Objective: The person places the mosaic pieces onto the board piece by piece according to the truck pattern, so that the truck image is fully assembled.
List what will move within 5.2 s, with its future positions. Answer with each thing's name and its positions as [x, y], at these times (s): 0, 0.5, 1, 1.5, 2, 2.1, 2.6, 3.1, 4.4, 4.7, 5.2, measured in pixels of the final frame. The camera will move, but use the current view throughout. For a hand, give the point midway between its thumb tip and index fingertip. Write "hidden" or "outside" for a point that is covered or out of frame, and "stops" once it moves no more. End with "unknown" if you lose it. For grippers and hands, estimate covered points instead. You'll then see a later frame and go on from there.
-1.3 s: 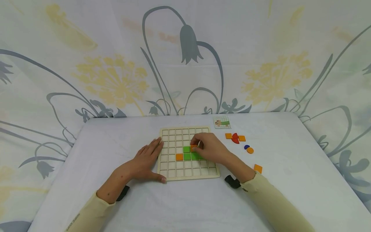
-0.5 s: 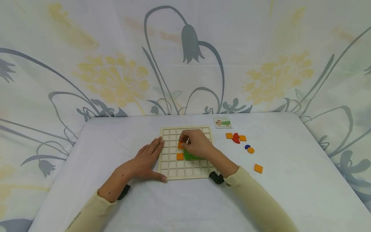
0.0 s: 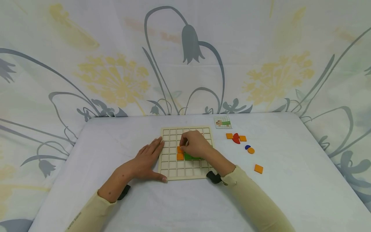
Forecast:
orange square tile: [230, 136] [230, 136] [230, 136] [230, 136] [230, 136] [230, 136] [229, 136] [223, 136] [181, 139] [180, 141] [180, 143]
right hand: [182, 148] [182, 149] [182, 149] [196, 145] [223, 135] [226, 133] [229, 136] [223, 137] [182, 137] [181, 138] [181, 141]

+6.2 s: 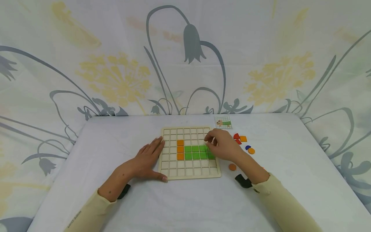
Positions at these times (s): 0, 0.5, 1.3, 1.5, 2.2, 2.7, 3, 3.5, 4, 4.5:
orange square tile: [243, 139] [244, 139] [244, 139] [240, 137] [205, 145] [184, 150] [175, 151] [173, 154] [172, 157] [173, 157]
right hand: [208, 142] [239, 136] [244, 139] [241, 138] [207, 146] [185, 149] [178, 149] [175, 152] [176, 155] [198, 157]

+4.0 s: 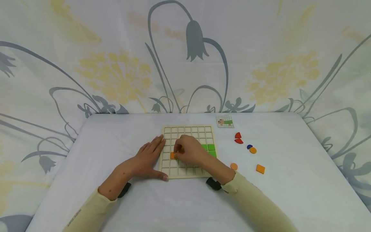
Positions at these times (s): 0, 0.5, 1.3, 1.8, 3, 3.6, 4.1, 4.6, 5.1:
orange square tile: [260, 169] [260, 169] [260, 169] [257, 168] [221, 160] [185, 153] [169, 152] [165, 155] [166, 155]
right hand: [177, 154] [199, 156] [253, 161] [256, 169] [225, 160] [187, 152] [172, 149] [169, 152] [173, 153]

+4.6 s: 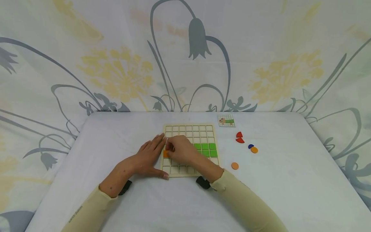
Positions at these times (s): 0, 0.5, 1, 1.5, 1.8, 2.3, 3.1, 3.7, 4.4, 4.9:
red quarter-circle tile: [239, 135] [239, 135] [239, 135] [239, 135] [238, 136] [238, 136] [206, 136] [180, 136] [175, 141] [175, 141]
right hand: [170, 151] [174, 152] [212, 135] [238, 131] [239, 135] [239, 132] [208, 133] [183, 134] [177, 138] [178, 138]

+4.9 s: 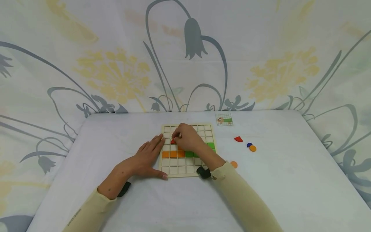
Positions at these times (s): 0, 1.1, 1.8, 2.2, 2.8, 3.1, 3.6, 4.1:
red quarter-circle tile: [239, 139] [237, 139] [236, 138] [218, 137] [192, 143] [180, 143] [168, 144] [165, 147]
right hand: [176, 138] [239, 137] [237, 141] [218, 139] [193, 142] [183, 141] [171, 143] [168, 144]

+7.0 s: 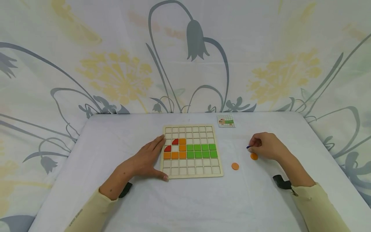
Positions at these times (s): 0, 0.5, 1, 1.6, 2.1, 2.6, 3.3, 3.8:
blue semicircle tile: [249, 147] [241, 146] [216, 142] [187, 145] [175, 148] stops
right hand: [250, 148] [243, 146] [218, 143] [189, 144] [177, 146] [176, 147] [210, 142] [254, 152]

